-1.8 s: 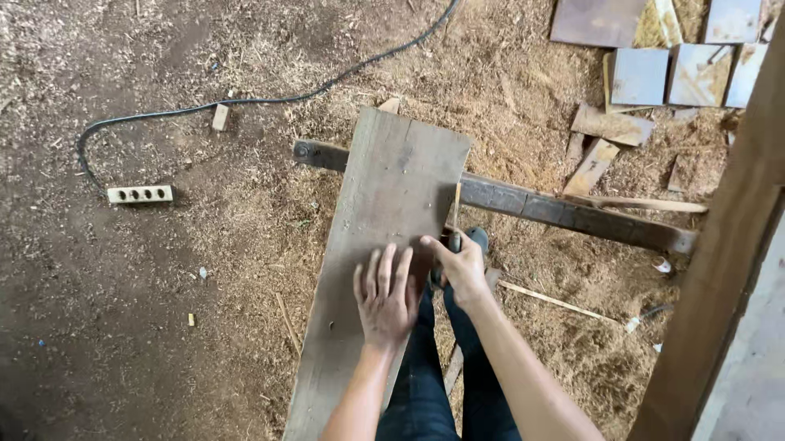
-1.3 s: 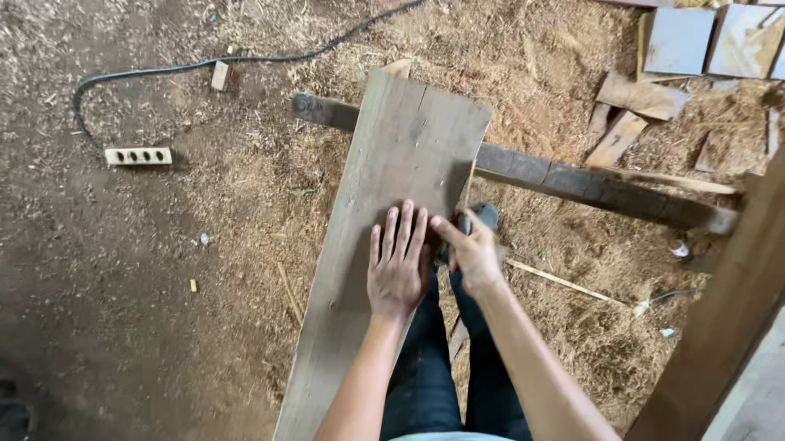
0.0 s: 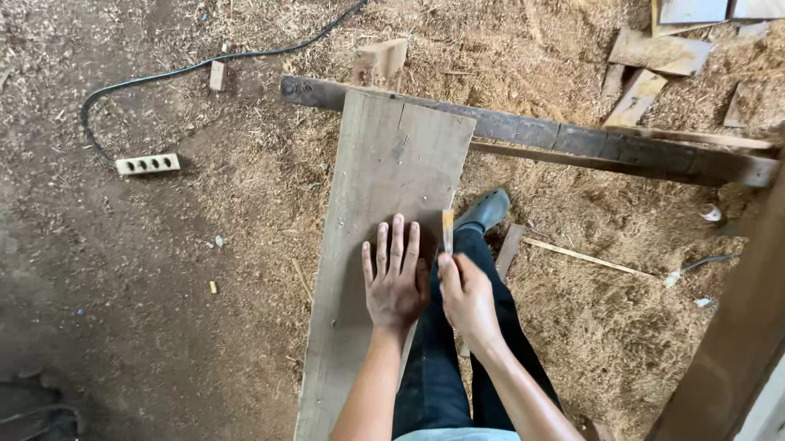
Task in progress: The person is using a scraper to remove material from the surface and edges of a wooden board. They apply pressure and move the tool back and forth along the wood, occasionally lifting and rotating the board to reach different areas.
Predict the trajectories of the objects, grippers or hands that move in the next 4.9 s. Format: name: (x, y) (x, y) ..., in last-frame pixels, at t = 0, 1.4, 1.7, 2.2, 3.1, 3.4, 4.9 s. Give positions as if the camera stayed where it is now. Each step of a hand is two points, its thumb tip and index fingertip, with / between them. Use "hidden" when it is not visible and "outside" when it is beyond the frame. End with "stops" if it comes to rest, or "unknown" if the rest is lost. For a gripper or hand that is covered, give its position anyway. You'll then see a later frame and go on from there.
rusty metal scraper with dark handle: (448, 249) (441, 261) (440, 270) (451, 223) (455, 243) (460, 250) (448, 234)
long wooden board: (374, 269) (363, 270) (372, 271) (374, 258) stops
left hand: (419, 261)/(410, 226) (412, 263)/(405, 227) (416, 268)/(411, 231) (427, 244)/(422, 214) (432, 226)/(429, 187) (429, 219)/(431, 182) (429, 223)/(424, 186)
right hand: (444, 259)/(442, 282) (435, 265)/(436, 287) (439, 274)/(441, 292) (449, 244)/(452, 262) (450, 247)/(449, 266) (448, 249)/(448, 271) (447, 250)/(450, 264)

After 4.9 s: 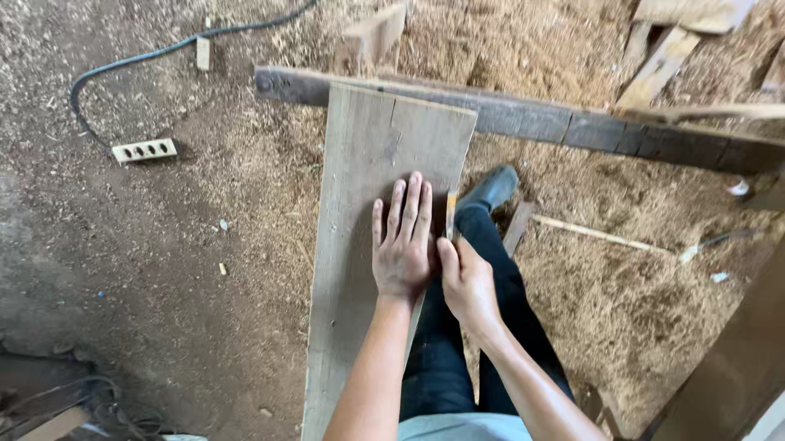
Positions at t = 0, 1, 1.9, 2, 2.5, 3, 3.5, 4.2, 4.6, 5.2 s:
rusty metal scraper with dark handle: (449, 234) (451, 231) (455, 234) (455, 236) (456, 242) (469, 244) (465, 224) (468, 199) (467, 211) (453, 238)
right hand: (448, 252)/(451, 265) (449, 249)/(448, 262) (453, 243)/(453, 266) (454, 241)/(454, 267) (456, 249)/(450, 279) (471, 252)/(461, 283) (463, 219)/(468, 236) (470, 213)/(464, 247) (465, 215)/(459, 252) (460, 250)/(458, 280)

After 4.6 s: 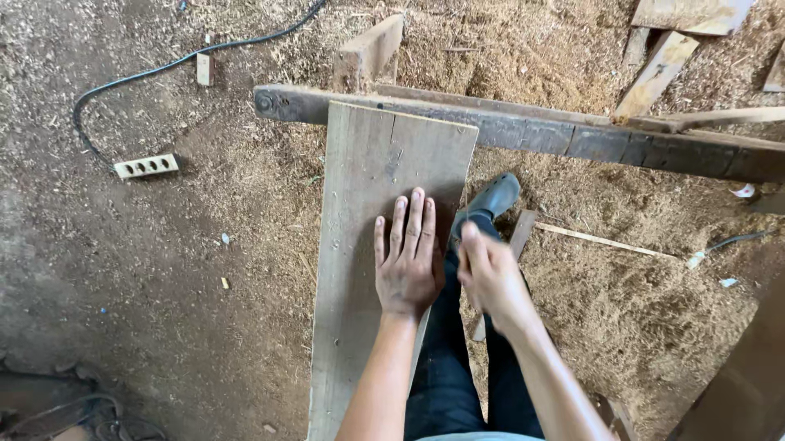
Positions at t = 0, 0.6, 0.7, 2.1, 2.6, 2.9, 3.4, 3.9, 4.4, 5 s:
rusty metal scraper with dark handle: (470, 225) (457, 252) (466, 248) (463, 239) (460, 252) (458, 262) (460, 243) (445, 241) (453, 273) (431, 306)
long wooden board: (377, 274) (377, 280) (380, 274) (376, 276) (380, 278) (377, 279) (379, 276) (359, 304) (359, 296) (359, 289)
left hand: (433, 239)/(428, 198) (436, 241)/(427, 200) (431, 235)/(429, 196) (431, 234)/(426, 196) (431, 237)/(424, 198) (432, 240)/(424, 200) (436, 239)/(425, 199) (419, 266)/(403, 230) (412, 259)/(399, 220) (410, 262)/(401, 226)
right hand: (468, 229)/(463, 267) (464, 264)/(462, 295) (463, 257)/(463, 291) (459, 252)/(461, 266) (458, 261)/(459, 290) (456, 275)/(457, 302) (455, 252)/(456, 272) (446, 255)/(449, 287) (436, 287)/(433, 288) (409, 318)/(407, 314)

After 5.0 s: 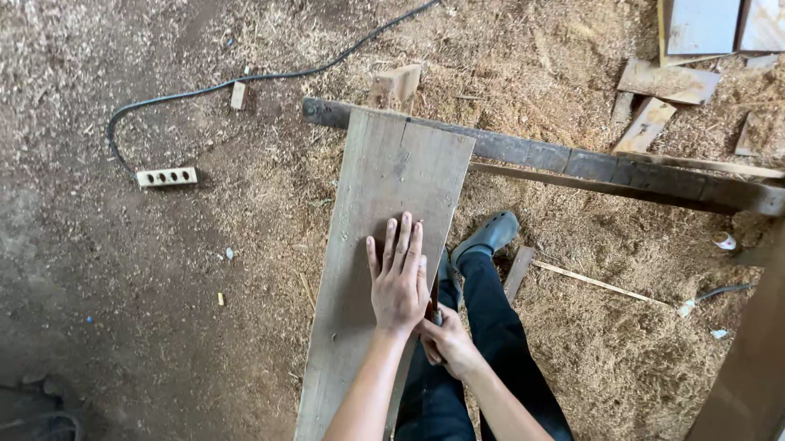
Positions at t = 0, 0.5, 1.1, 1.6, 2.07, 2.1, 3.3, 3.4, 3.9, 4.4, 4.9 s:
rusty metal scraper with dark handle: (435, 312) (448, 308) (421, 238) (406, 224) stops
long wooden board: (375, 277) (376, 279) (373, 293) (362, 332) (329, 417) (331, 418) (356, 422) (360, 420) outside (351, 438) (362, 401)
left hand: (423, 256)/(418, 222) (427, 262)/(427, 235) (427, 276)/(418, 267) (435, 280)/(430, 276) (369, 340)/(355, 334) (361, 341)/(346, 335) (350, 414)/(337, 417) (354, 416)/(340, 418) (357, 426)/(350, 430) outside outside/(389, 434)
right hand: (415, 319)/(413, 317) (420, 313)/(422, 311) (430, 244)/(417, 223) (306, 315)/(317, 291) (334, 339)/(302, 317) (335, 340)/(301, 322) (331, 368)/(311, 345) (328, 367)/(311, 340) (321, 430)/(291, 414) (325, 423)/(306, 394) (344, 382)/(328, 349)

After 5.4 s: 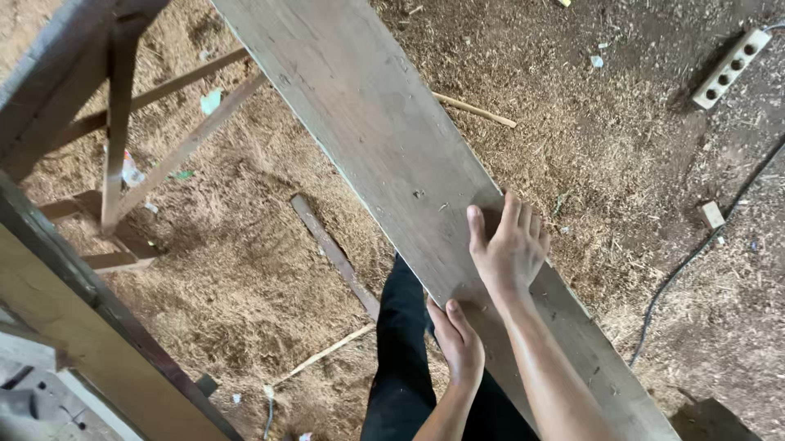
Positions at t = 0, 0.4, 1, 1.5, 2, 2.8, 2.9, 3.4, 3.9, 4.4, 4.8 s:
rusty metal scraper with dark handle: outside outside outside outside outside outside outside (583, 408) (537, 348) (507, 289) (468, 341)
long wooden board: (435, 208) (432, 199) (401, 174) (390, 185) (407, 197) (488, 290) (492, 287) (458, 244) (455, 213) (432, 185) (436, 191)
left hand: (450, 300)/(440, 286) (381, 166)/(364, 181) (404, 207)/(391, 220) (361, 183)/(345, 197) (420, 239)/(404, 257) (405, 183)/(347, 198) (419, 210)/(377, 214) (436, 239)/(400, 242) (426, 225)/(386, 228) (412, 211)/(390, 215) (411, 232)/(400, 238)
right hand: (476, 213)/(515, 197) (477, 212)/(514, 197) (497, 242)/(535, 228) (470, 207)/(495, 213) (511, 251)/(545, 239) outside outside unknown

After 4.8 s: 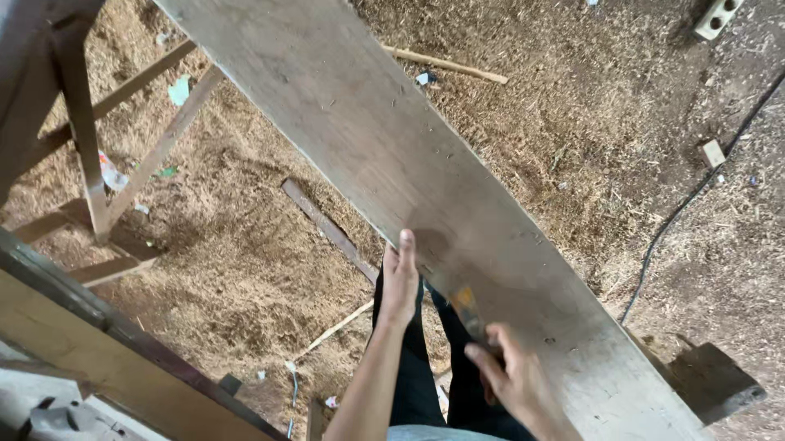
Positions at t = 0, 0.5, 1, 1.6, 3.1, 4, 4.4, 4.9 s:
rusty metal scraper with dark handle: (475, 326) (461, 338) (454, 343) (454, 333) (418, 301) (379, 254) (368, 244) (385, 251)
long wooden board: (429, 202) (438, 277) stops
left hand: (408, 234)/(398, 233) (453, 331)/(466, 345) (451, 315)/(461, 329) (450, 312)/(461, 326) (422, 289)/(434, 298) (391, 252)/(398, 265) (378, 239)/(396, 245) (408, 275)/(408, 267)
right hand: (482, 343)/(493, 332) (461, 336)/(465, 330) (462, 348)/(458, 362) (463, 338)/(464, 361) (433, 314)/(430, 326) (419, 283)/(417, 282) (402, 276)/(402, 289) (404, 279)/(405, 291)

